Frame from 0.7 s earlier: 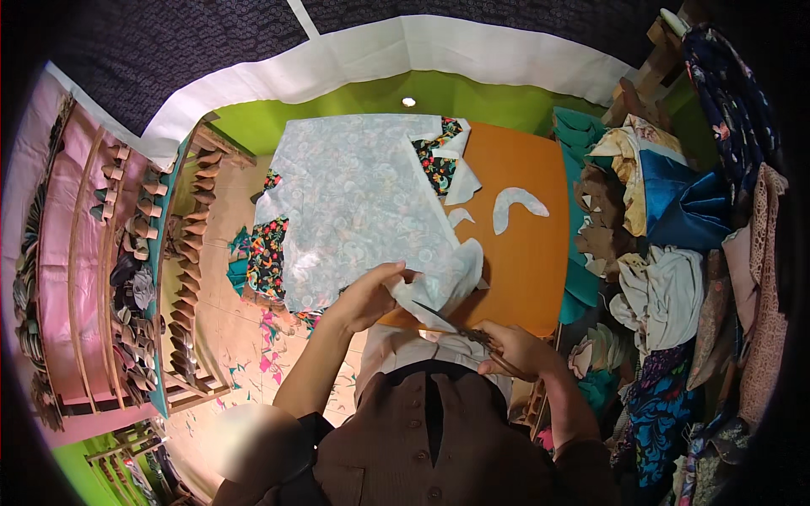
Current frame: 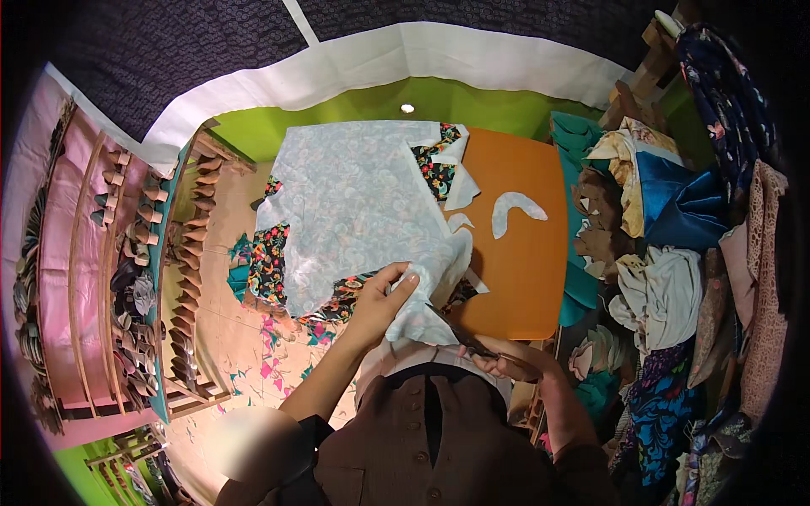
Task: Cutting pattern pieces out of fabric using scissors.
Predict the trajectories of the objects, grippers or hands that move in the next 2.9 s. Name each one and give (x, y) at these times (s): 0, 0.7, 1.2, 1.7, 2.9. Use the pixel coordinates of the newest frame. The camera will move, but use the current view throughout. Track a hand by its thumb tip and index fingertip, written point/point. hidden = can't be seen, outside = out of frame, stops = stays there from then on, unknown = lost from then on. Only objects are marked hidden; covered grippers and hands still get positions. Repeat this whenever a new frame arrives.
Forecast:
large tailor scissors: (478, 347) (483, 343) (480, 336) (469, 323) (461, 344)
left hand: (415, 277)/(422, 273) (430, 311)/(417, 258) (432, 321)/(418, 260) (437, 327)/(433, 277) (420, 350)/(425, 290)
right hand: (483, 364)/(465, 353) (502, 344)/(454, 345) (494, 341)/(451, 338) (488, 342)/(457, 348) (485, 344)/(443, 357)

